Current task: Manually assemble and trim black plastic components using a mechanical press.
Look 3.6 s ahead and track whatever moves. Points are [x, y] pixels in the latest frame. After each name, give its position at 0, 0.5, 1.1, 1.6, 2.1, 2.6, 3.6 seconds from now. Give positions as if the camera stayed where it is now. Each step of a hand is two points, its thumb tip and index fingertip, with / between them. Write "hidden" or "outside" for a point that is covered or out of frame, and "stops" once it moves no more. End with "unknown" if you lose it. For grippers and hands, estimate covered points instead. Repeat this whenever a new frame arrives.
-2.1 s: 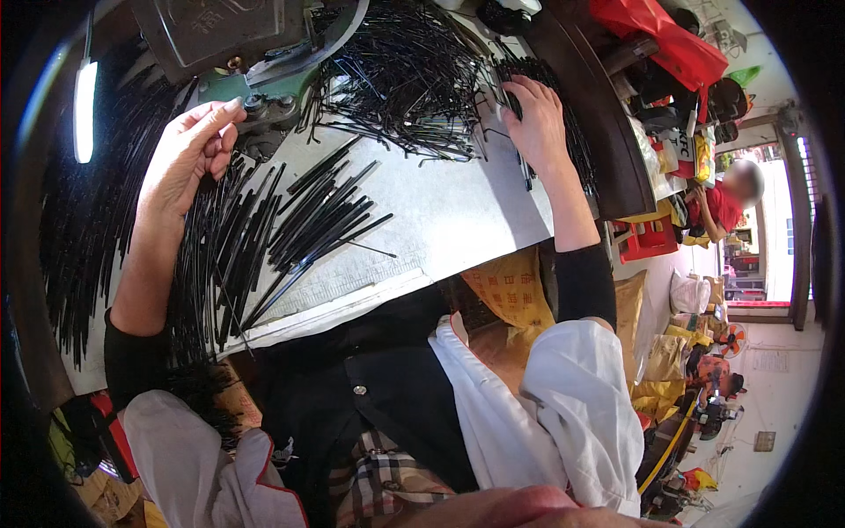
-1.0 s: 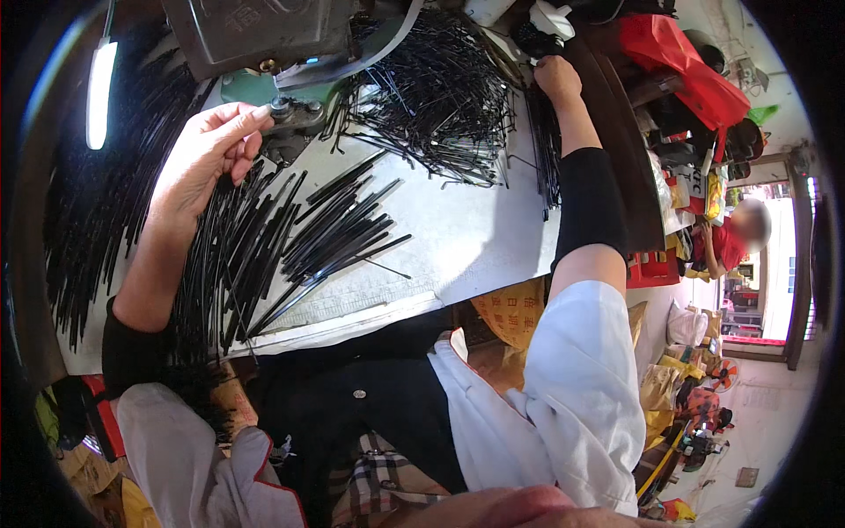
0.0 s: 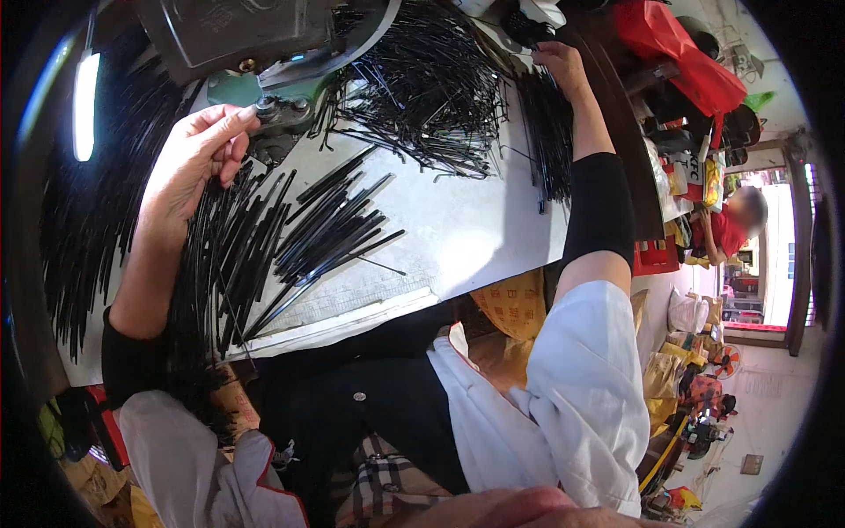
bunch of straight black ribs: [545, 135] [545, 135] [545, 135] [545, 135] [545, 135] [569, 153] [617, 169]
left hand: [247, 109]/[251, 127] [245, 110]/[248, 127] [244, 108]/[247, 125] [243, 109]/[246, 125] [250, 106]/[254, 122] [248, 106]/[251, 122] [226, 110]/[230, 121]
right hand: [532, 55]/[536, 45] [576, 23]/[579, 16] [621, 35]/[627, 32] [623, 60]/[624, 56] [602, 110]/[609, 113] [577, 106]/[588, 104] [555, 139]/[556, 114]

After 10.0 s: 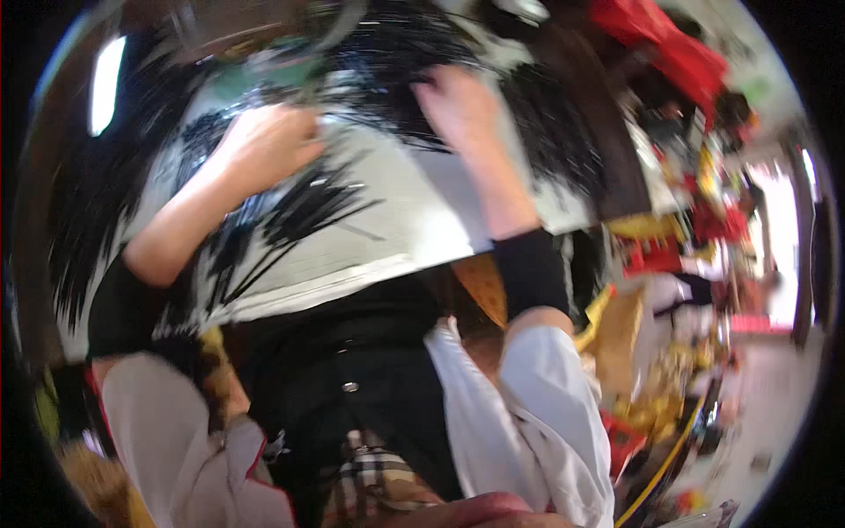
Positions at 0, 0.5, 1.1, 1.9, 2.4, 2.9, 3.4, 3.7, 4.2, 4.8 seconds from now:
thin black wire link: hidden hidden hidden [395, 108] [308, 113] [306, 123] [310, 122] [292, 125] [291, 124] [283, 106]
left hand: [314, 143]/[303, 138] [300, 149]/[295, 142] [296, 152]/[291, 142] [272, 135]/[266, 137] [263, 123]/[261, 125] [262, 127]/[268, 130] [238, 105]/[259, 118] [245, 118]/[248, 134] [245, 114]/[249, 136] [253, 99]/[257, 118]
right hand: [421, 88]/[431, 79] [417, 88]/[420, 88] [417, 92]/[416, 88] [416, 119]/[403, 112] [326, 125]/[308, 114] [316, 124]/[308, 119] [318, 121]/[309, 117] [304, 126]/[295, 122] [299, 131]/[288, 128] [298, 117]/[289, 113]

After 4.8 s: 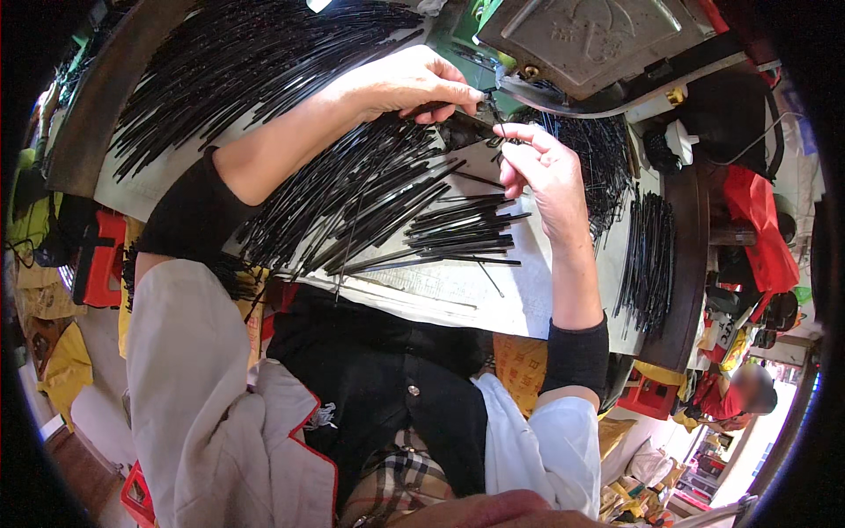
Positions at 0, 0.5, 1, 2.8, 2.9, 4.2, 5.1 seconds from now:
thin black wire link: [499, 124] [508, 126] [523, 134] [489, 125] [489, 125] [447, 161] [515, 122]
straight black channel rib: [430, 107] [475, 115] [487, 158] [491, 210] [492, 210] [469, 144] [497, 106]
left hand: [481, 98]/[466, 113] [485, 99]/[471, 114] [455, 72]/[438, 82] [457, 106]/[450, 87] [459, 107]/[450, 90] [479, 126]/[459, 133] [468, 101]/[454, 114]
right hand: [510, 146]/[498, 132] [529, 138]/[519, 121] [562, 131]/[548, 123] [482, 141]/[465, 132] [483, 140]/[466, 131] [462, 168]/[441, 169] [541, 120]/[525, 116]

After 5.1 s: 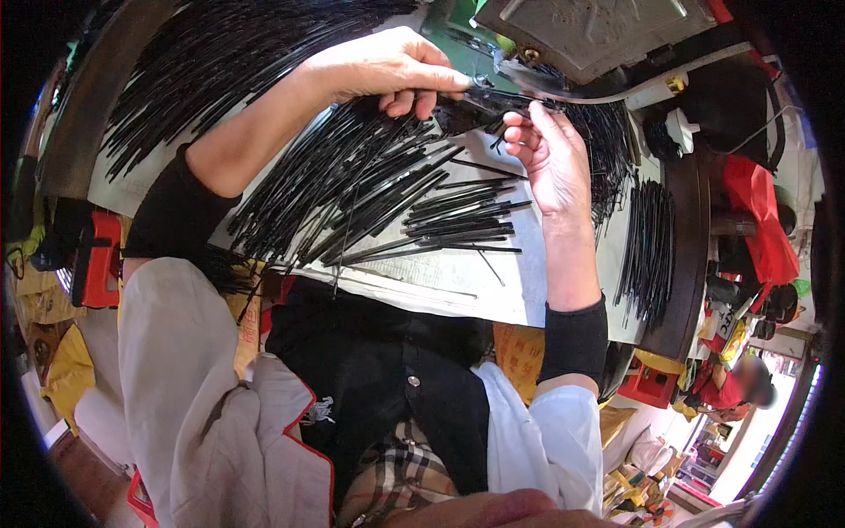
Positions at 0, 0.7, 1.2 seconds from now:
thin black wire link: [512, 110] [515, 91] [520, 95]
straight black channel rib: [494, 94] [483, 73] [492, 79]
left hand: [464, 88]/[450, 102] [463, 64]/[455, 77] [473, 68]/[457, 80]

